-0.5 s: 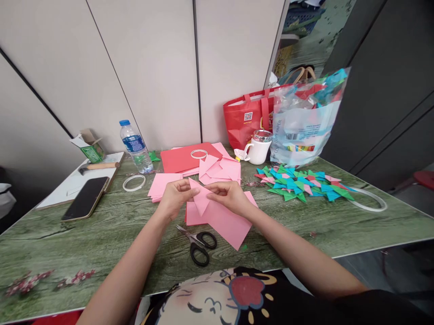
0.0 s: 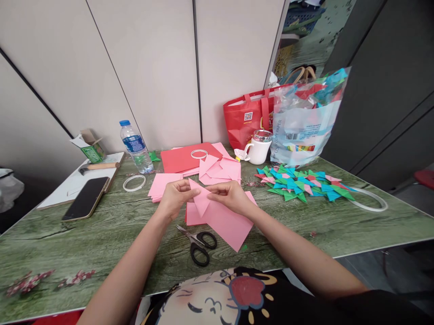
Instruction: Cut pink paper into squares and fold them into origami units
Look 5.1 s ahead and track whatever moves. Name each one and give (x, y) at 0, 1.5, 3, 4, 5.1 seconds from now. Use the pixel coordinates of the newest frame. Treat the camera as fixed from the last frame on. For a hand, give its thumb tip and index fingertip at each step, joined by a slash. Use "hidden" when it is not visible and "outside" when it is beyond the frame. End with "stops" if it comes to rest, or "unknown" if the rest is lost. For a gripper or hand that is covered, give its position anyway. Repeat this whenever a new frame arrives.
left hand: (202, 192)/(200, 187) (198, 187)/(197, 186) (194, 180)/(197, 183) (208, 194)/(208, 197) (206, 190)/(208, 198)
right hand: (208, 197)/(203, 190) (207, 199)/(206, 196) (208, 198)/(206, 193) (211, 191)/(212, 184) (215, 186)/(217, 178)

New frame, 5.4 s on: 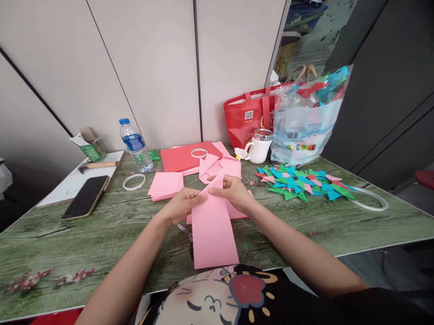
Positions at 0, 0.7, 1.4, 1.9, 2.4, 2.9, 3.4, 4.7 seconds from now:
pink paper sheet: (213, 224) (208, 230) (203, 229) (213, 219) (222, 201) (204, 184) (189, 170) (182, 173)
left hand: (209, 196)/(208, 207) (211, 203)/(198, 212) (209, 203)/(202, 213) (210, 194)/(206, 205) (208, 199)/(209, 207) (195, 179)/(198, 180) (183, 173)/(188, 171) (200, 183)/(195, 181)
right hand: (212, 191)/(209, 181) (206, 199)/(204, 180) (222, 186)/(220, 189) (211, 184)/(215, 191) (222, 174)/(227, 182) (218, 179)/(216, 166) (210, 187)/(212, 187) (204, 190)/(201, 190)

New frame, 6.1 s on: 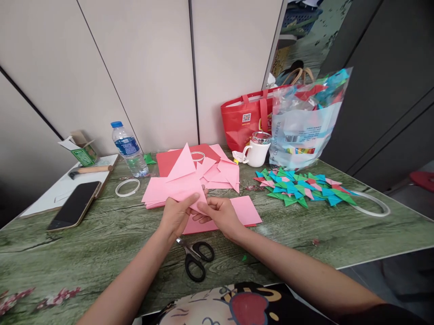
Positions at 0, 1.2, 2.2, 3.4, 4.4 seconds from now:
pink paper sheet: (186, 182) (169, 181) (179, 180) (192, 176) (193, 181)
left hand: (201, 194)/(201, 186) (189, 187)/(186, 180) (195, 191)/(192, 185) (203, 202)/(196, 198) (192, 190)/(190, 191)
right hand: (199, 204)/(196, 210) (199, 205)/(195, 203) (197, 207)/(196, 208) (205, 198)/(206, 203) (206, 196)/(208, 201)

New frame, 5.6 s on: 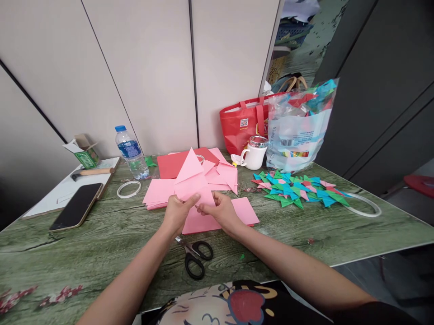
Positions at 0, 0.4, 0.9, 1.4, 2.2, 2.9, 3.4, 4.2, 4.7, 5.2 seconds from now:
pink paper sheet: (192, 182) (187, 181) (169, 177) (192, 176) (222, 176) stops
left hand: (201, 195)/(200, 193) (196, 191)/(194, 188) (184, 183)/(180, 180) (192, 187)/(191, 186) (207, 233)/(210, 199) (204, 234)/(209, 202) (203, 235)/(208, 199) (203, 235)/(206, 200) (204, 227)/(210, 200) (192, 202)/(196, 201)
right hand: (200, 205)/(202, 200) (200, 203)/(203, 200) (210, 191)/(213, 190) (207, 195)/(208, 194) (229, 178)/(239, 162) (207, 214)/(201, 198) (208, 214)/(202, 196) (207, 215)/(201, 195) (210, 208)/(202, 194) (212, 202)/(207, 204)

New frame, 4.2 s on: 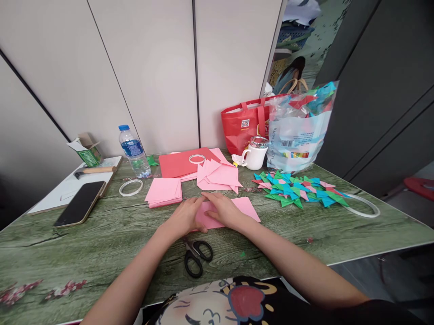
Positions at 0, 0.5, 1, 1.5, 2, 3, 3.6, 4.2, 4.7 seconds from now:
pink paper sheet: (221, 213) (221, 214) (217, 218) (214, 213) (215, 213) (218, 205) (218, 193) (217, 201) (221, 213)
left hand: (204, 233)/(207, 199) (205, 225)/(210, 199) (193, 201)/(197, 200) (192, 198)/(195, 191) (196, 199)/(197, 199) (197, 192)/(197, 194) (205, 198)/(200, 176) (202, 195)/(197, 183) (201, 197)/(200, 184)
right hand: (207, 214)/(202, 194) (211, 206)/(203, 193) (213, 200)/(207, 202) (214, 196)/(208, 196) (214, 195)/(208, 196) (197, 225)/(201, 212) (208, 202)/(205, 190) (202, 204)/(207, 183) (202, 201)/(213, 203)

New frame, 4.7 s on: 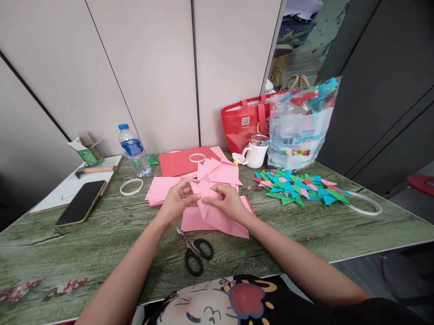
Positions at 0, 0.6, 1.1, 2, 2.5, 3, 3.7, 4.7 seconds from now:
left hand: (202, 196)/(200, 183) (203, 197)/(199, 178) (202, 195)/(196, 186) (199, 192)/(196, 184) (196, 192)/(198, 189) (196, 192)/(198, 191) (193, 190)/(195, 189) (190, 189)/(191, 189)
right hand: (202, 199)/(213, 201) (204, 200)/(206, 199) stops

